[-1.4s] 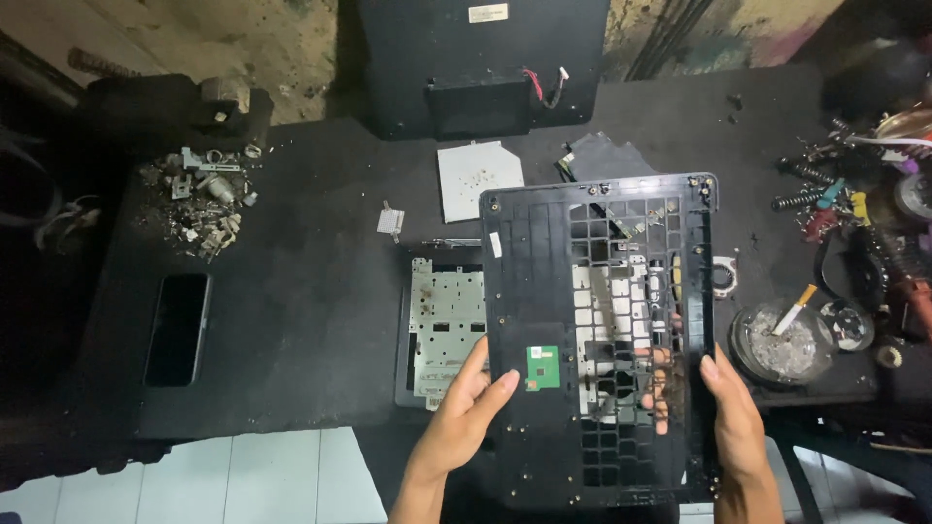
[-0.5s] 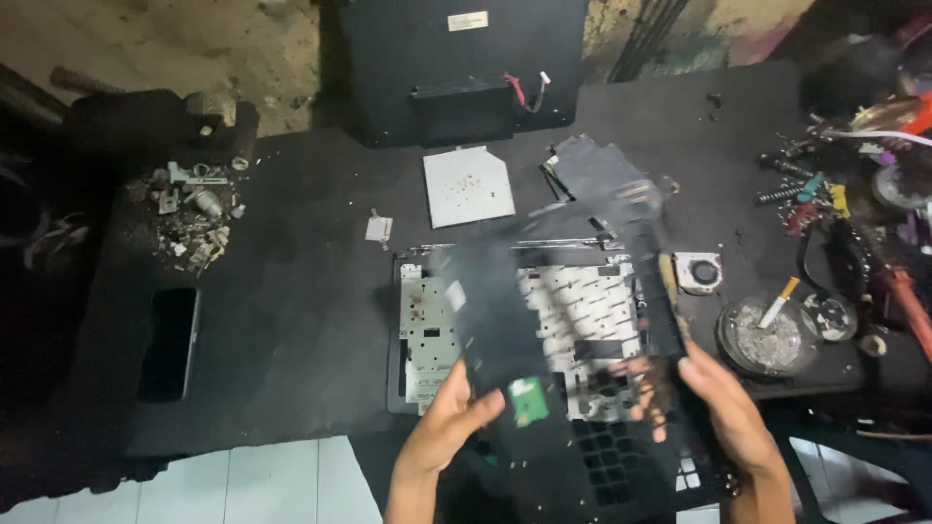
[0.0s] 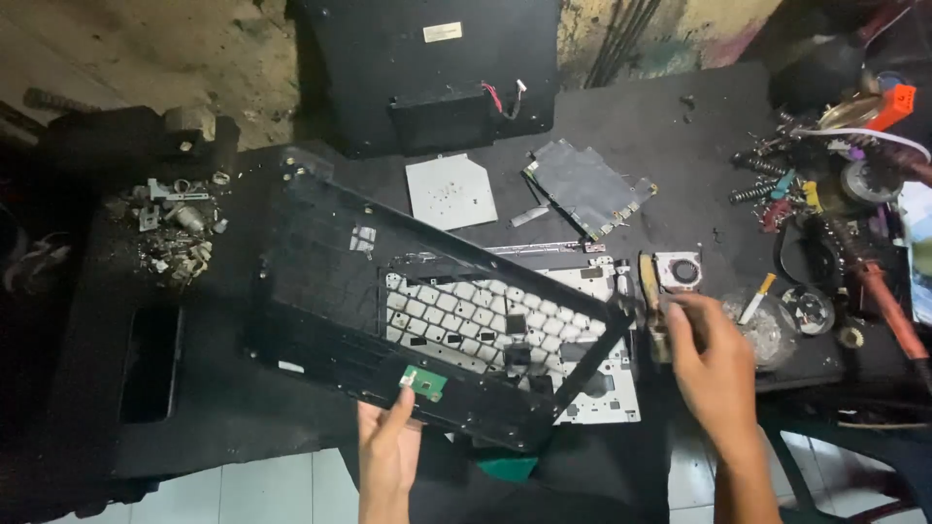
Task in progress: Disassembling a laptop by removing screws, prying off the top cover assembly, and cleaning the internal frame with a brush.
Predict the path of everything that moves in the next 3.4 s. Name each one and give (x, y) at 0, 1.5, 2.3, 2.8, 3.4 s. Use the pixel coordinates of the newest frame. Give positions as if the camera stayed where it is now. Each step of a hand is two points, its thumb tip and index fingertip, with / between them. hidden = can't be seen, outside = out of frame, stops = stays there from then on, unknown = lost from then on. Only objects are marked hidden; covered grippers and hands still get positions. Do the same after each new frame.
black laptop top cover with keyboard cutouts: (434, 309) (504, 322) (529, 337) (400, 331) (424, 287)
wooden-handled paintbrush: (654, 309) (488, 375) (407, 287) (633, 238) (624, 314)
left hand: (408, 387)/(384, 350) (528, 425)/(492, 351) (531, 431)/(524, 377) (447, 413)/(359, 355) (418, 365)/(470, 335)
right hand: (671, 312)/(666, 300) (532, 385)/(527, 401) (416, 320)/(424, 336) (624, 249)/(608, 245) (619, 319)/(628, 310)

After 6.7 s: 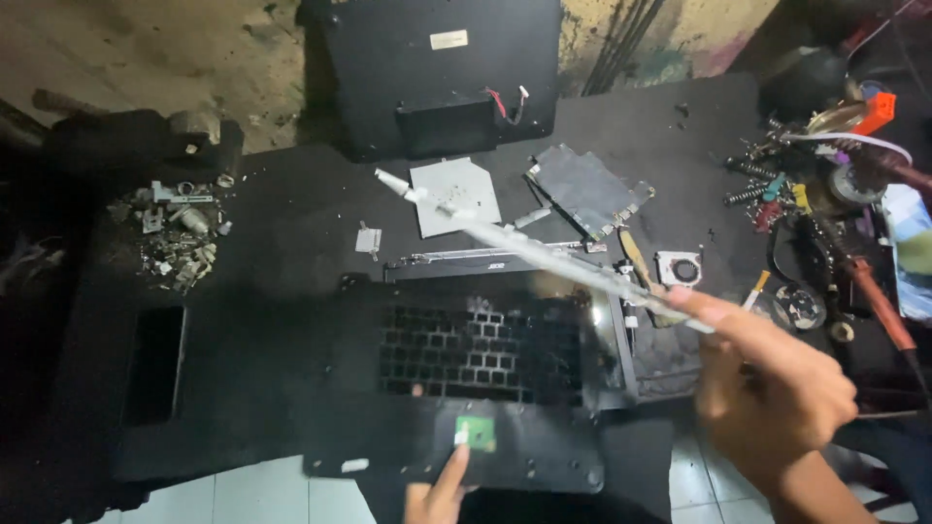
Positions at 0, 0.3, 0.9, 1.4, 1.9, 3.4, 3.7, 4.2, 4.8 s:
black laptop top cover with keyboard cutouts: (459, 381) (491, 380) (506, 378) (505, 369) stops
silver perforated metal frame plate: (546, 255) (522, 340) (513, 372) stops
wooden-handled paintbrush: (641, 271) (641, 271) (641, 271) (641, 271) (641, 271) (592, 288) (592, 308) (606, 393) (648, 359)
left hand: (469, 435)/(419, 395) (496, 433)/(454, 405) (513, 456)/(515, 437) (462, 500)/(478, 500) (528, 390)/(530, 339) (556, 392)/(560, 334) stops
right hand: (720, 318)/(708, 315) (594, 394)/(591, 377) (530, 515)/(515, 446) (564, 450)/(562, 432) (685, 335)/(688, 320) (587, 303)/(585, 286) (604, 323)/(587, 305) (630, 409)/(603, 399) (632, 378)/(626, 374)

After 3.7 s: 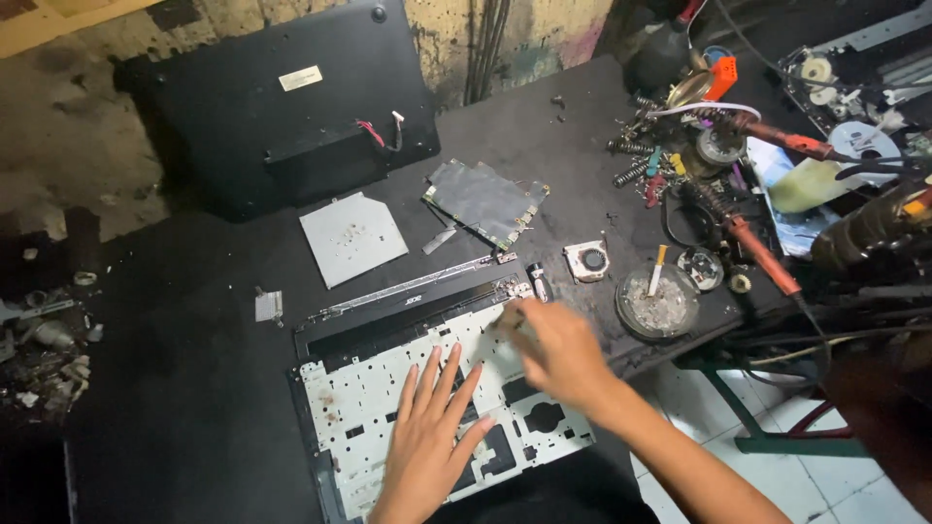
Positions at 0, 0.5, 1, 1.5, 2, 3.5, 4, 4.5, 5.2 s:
wooden-handled paintbrush: (510, 323) (538, 408) (571, 363) (503, 371) (309, 445) (394, 515) outside (534, 427) (645, 402)
left hand: (494, 420)/(483, 360) (494, 420)/(481, 359) (494, 419)/(481, 359) (486, 418)/(468, 357) (469, 437)/(458, 383) (334, 437)/(335, 389) (331, 437)/(337, 394) (337, 434)/(340, 384) (337, 433)/(344, 382)
right hand: (526, 334)/(504, 322) (565, 417)/(537, 416) (562, 384)/(554, 383) (519, 376)/(508, 369) (307, 478)/(326, 462) (390, 498)/(399, 514) outside (528, 441)/(501, 444) (618, 411)/(616, 405)

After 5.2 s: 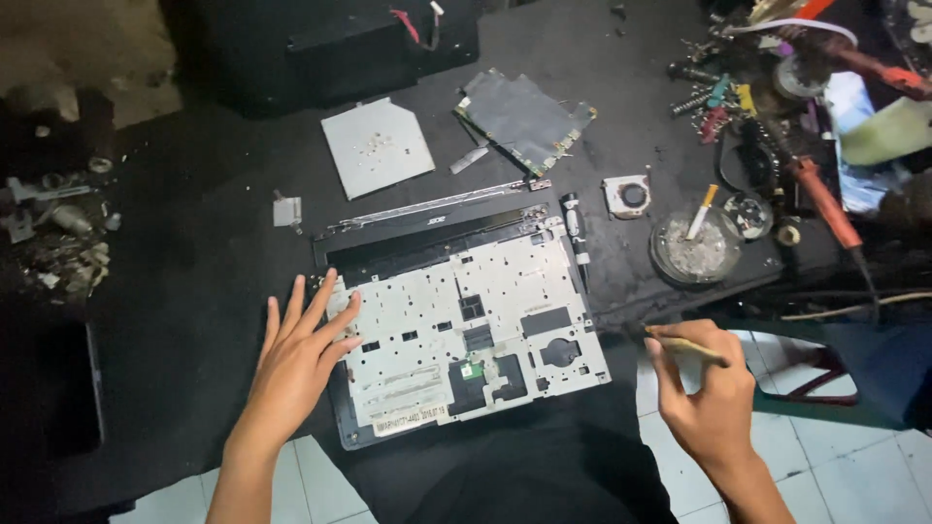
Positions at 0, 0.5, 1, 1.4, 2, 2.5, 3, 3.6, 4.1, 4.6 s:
silver perforated metal frame plate: (465, 326) (465, 326) (465, 326) (465, 326) (465, 326) (465, 326) (460, 325) (456, 333) (439, 322) (448, 309)
wooden-handled paintbrush: (673, 344) (524, 402) (525, 351) (489, 418) (618, 224) (605, 242) stops
left hand: (354, 344)/(362, 296) (357, 345)/(361, 295) (360, 345)/(361, 293) (356, 344)/(360, 293) (504, 451)/(520, 460) (462, 412)/(488, 417) (463, 411)/(490, 422) (451, 428)/(477, 429) (347, 420)/(408, 429) (478, 393)/(484, 356)
right hand: (643, 350)/(642, 344) (542, 389)/(529, 394) (525, 358)/(524, 357) (495, 420)/(495, 418) (617, 245)/(632, 199) (585, 333)/(597, 324) (584, 361)/(606, 359) (596, 365)/(575, 358) (602, 364)/(583, 355) (607, 362)/(591, 351)

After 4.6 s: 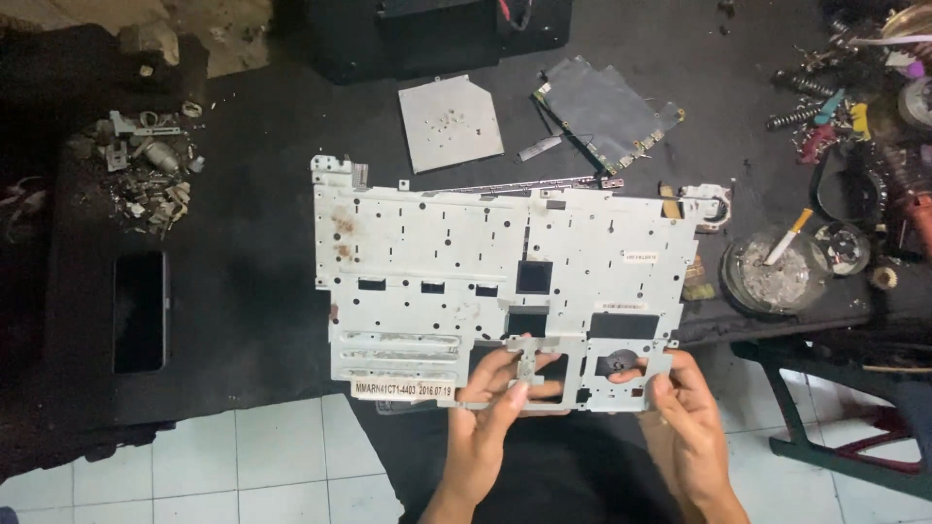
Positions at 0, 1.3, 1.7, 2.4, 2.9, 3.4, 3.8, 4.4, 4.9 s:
silver perforated metal frame plate: (502, 294) (491, 293) stops
left hand: (522, 383)/(532, 348) (515, 381)/(511, 349) (507, 377)/(506, 353) stops
right hand: (658, 377)/(641, 363) (644, 383)/(632, 369) (639, 387)/(628, 376) stops

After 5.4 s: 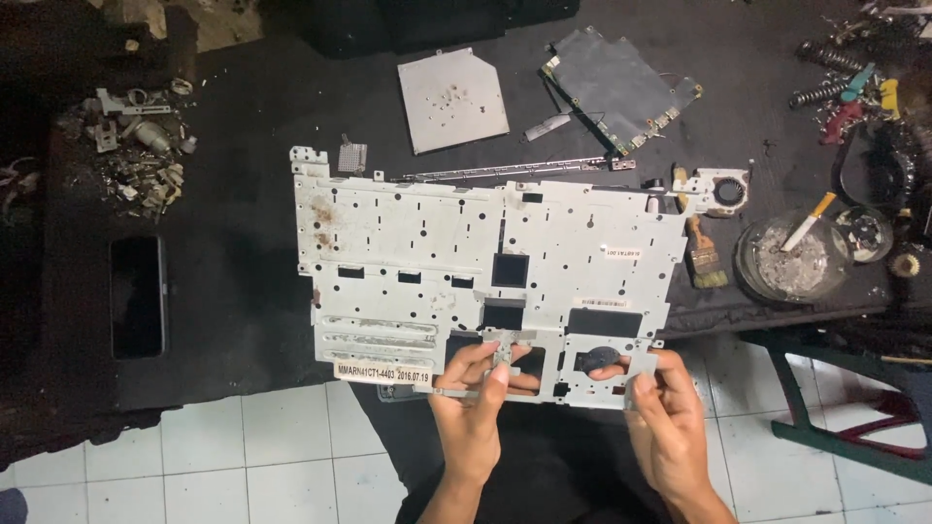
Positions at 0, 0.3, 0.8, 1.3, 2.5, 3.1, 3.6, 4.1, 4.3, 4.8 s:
silver perforated metal frame plate: (485, 288) (485, 288) (487, 287) (483, 287) (486, 288) (485, 287) (484, 290) (489, 272) (502, 274) (495, 279)
left hand: (505, 368)/(501, 345) (504, 366)/(502, 345) (508, 370)/(504, 343) (504, 365)/(500, 343) (506, 368)/(502, 345) (507, 370)/(502, 345) (504, 365)/(499, 348) (524, 376)/(512, 321) (534, 375)/(523, 322) (540, 380)/(520, 327)
right hand: (641, 380)/(626, 365) (640, 379)/(625, 364) (641, 378)/(626, 364) (638, 379)/(625, 364) (640, 378)/(626, 362) (640, 378)/(626, 363) (637, 379)/(625, 364) (657, 355)/(680, 331) (593, 370)/(591, 352) (541, 348)/(549, 337)

